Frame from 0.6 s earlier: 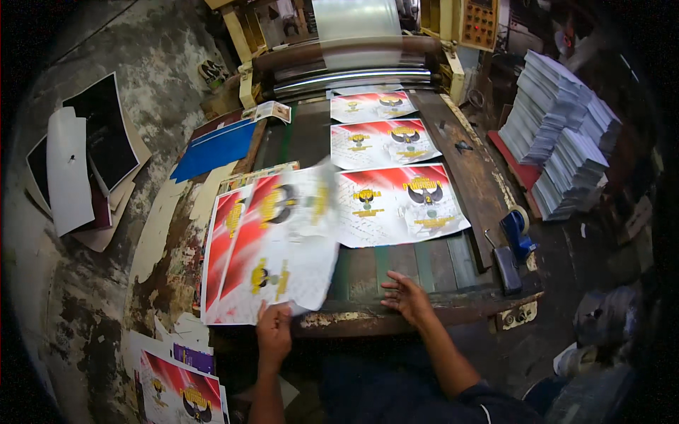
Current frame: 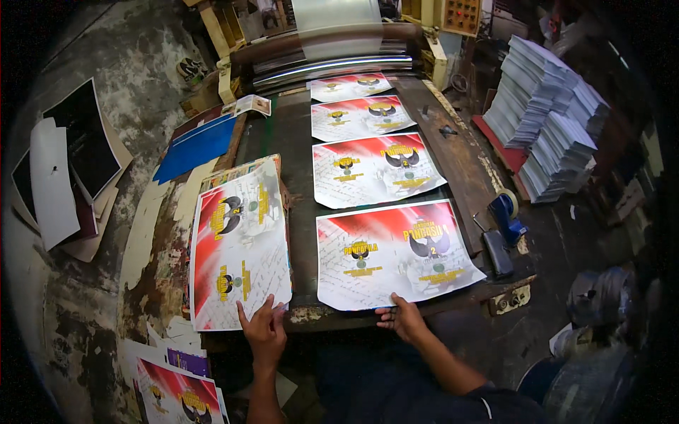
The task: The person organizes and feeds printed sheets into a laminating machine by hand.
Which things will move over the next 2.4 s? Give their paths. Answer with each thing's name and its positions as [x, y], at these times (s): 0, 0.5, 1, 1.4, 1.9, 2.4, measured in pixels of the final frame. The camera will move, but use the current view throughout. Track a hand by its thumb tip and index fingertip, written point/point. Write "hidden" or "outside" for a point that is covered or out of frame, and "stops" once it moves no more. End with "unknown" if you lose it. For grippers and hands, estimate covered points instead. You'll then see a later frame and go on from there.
red and white printed sheet with eagle emblem: [395, 254] [351, 195] stops
red and white printed sheet with eagle emblem: [240, 248] [246, 243] [387, 265] [389, 283] [378, 250] [371, 233]
red and white printed sheet with eagle emblem: hidden [176, 243] [176, 243] [176, 243] [177, 245] [220, 242]
left hand: [279, 313]/[273, 300] [277, 311]/[279, 305] [290, 308]/[282, 287] [279, 304]/[273, 291] [269, 303]/[269, 295] [254, 296]/[238, 283]
right hand: [394, 293]/[385, 299] [406, 274]/[398, 275] [403, 301]/[397, 305] [401, 326]/[393, 332] [399, 294]/[388, 299] [384, 295]/[382, 286]

